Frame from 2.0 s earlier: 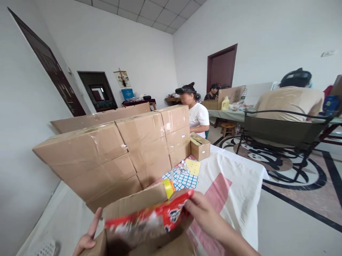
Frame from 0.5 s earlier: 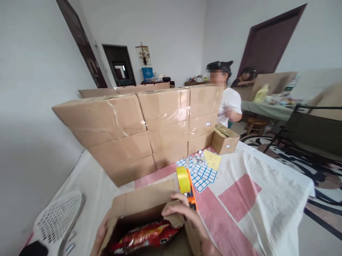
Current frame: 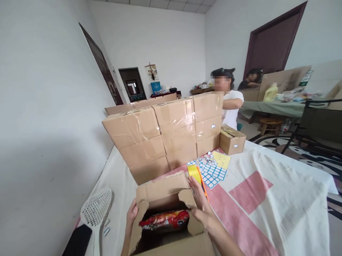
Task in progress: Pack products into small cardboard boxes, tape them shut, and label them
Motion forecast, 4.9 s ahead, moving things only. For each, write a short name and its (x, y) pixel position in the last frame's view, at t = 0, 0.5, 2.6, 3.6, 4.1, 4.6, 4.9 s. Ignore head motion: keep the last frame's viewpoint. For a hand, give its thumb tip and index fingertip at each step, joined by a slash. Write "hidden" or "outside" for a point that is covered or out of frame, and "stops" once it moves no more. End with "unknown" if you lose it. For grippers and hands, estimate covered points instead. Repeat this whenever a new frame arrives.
small cardboard box with taped flaps: (167, 224) (167, 233) (165, 234) (163, 238) (162, 241) (164, 238) (164, 235)
right hand: (190, 209)/(189, 180) (197, 203)/(188, 190) (191, 207)/(186, 200) unknown

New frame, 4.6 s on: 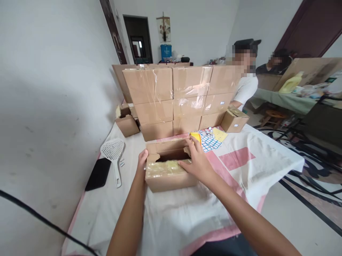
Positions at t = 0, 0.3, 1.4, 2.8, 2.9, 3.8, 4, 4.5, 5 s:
small cardboard box with taped flaps: (170, 168) (170, 167) (179, 176) (178, 175) (179, 172) (163, 155) stops
left hand: (148, 149)/(152, 155) (149, 150)/(152, 151) (172, 183)/(170, 168) (168, 190)/(171, 183) (168, 190)/(171, 184) (176, 176)/(173, 173) (194, 171)/(195, 170) (196, 165)/(189, 156) (194, 153)/(192, 152)
right hand: (181, 160)/(182, 140) (182, 161)/(191, 136) (188, 162)/(185, 149) (191, 161)/(188, 149) (200, 153)/(200, 145) unknown

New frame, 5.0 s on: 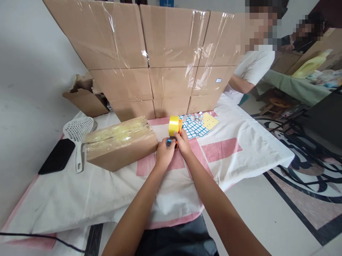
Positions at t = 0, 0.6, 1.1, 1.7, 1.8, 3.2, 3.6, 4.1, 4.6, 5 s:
orange and blue tape dispenser with yellow roll: (174, 132) (170, 138) (169, 138) (171, 137) (172, 137) hidden (182, 137) (184, 135) (183, 136) (180, 137)
left hand: (173, 140)/(172, 140) (170, 141)/(168, 145) (169, 143)/(167, 147) (175, 152)/(173, 150) (176, 158)/(173, 156) (161, 166)/(156, 158) (186, 135)/(176, 107) (190, 130)/(180, 107) (187, 131)/(181, 115) (173, 151)/(163, 142)

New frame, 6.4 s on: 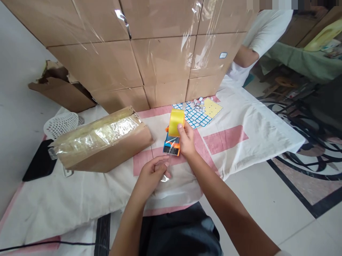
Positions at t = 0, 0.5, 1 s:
left hand: (170, 162)/(170, 159) (174, 159)/(177, 165) (174, 155)/(175, 165)
right hand: (179, 124)/(174, 124) (182, 122)/(177, 123) (185, 120)/(182, 123)

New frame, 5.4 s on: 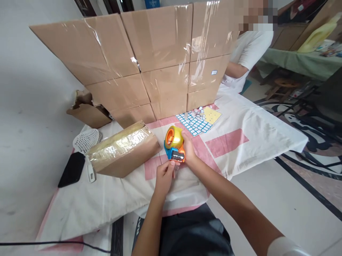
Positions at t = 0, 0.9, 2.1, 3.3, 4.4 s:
orange and blue tape dispenser with yellow roll: (175, 144) (174, 144) (232, 128) (235, 127) (235, 127)
strip of clear tape: hidden hidden (161, 167) (95, 175) (101, 158)
left hand: (173, 161)/(179, 167) (174, 162)/(178, 166) (165, 168)/(166, 161) (107, 184)/(112, 184) (102, 174)/(106, 165)

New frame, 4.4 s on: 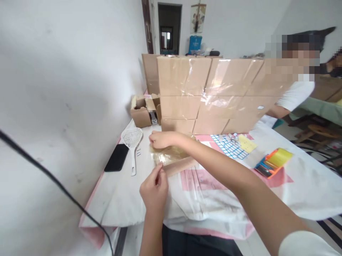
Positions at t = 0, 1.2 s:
right hand: (154, 146)/(154, 147) (235, 133)/(238, 133)

